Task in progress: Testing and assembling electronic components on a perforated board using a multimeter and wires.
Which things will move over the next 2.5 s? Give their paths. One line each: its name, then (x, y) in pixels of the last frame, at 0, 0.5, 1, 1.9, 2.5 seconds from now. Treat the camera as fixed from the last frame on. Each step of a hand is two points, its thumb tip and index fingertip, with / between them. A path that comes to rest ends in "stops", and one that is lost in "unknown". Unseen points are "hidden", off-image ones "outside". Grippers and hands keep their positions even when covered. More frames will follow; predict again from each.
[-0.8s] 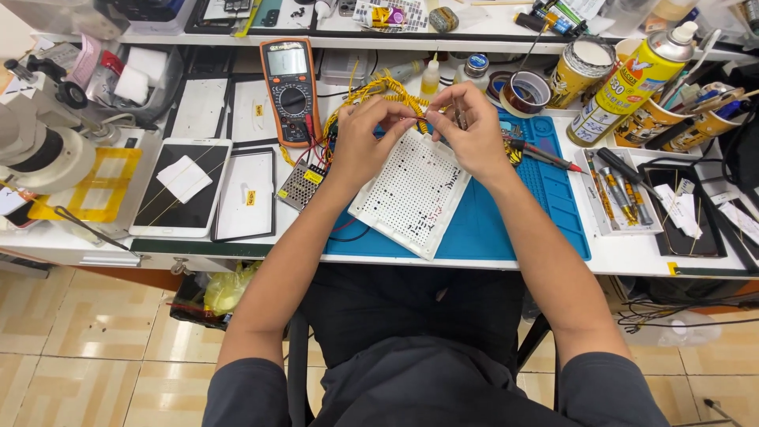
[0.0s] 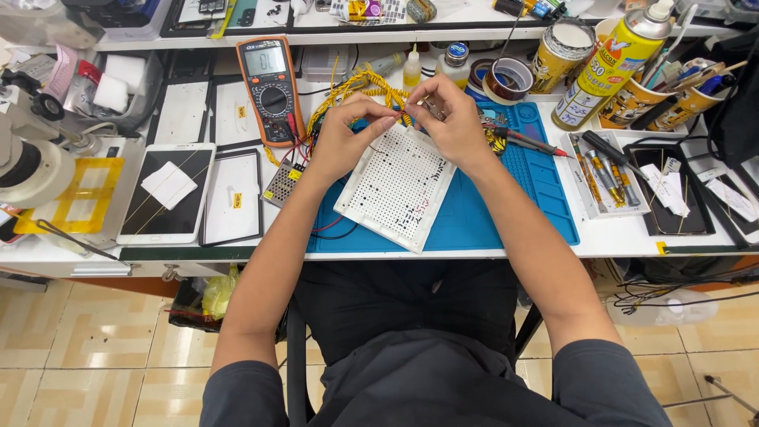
left hand: (394, 121)/(398, 114) (388, 112)/(388, 108) (389, 111)/(388, 105) (381, 104)/(379, 103) (387, 112)/(384, 110)

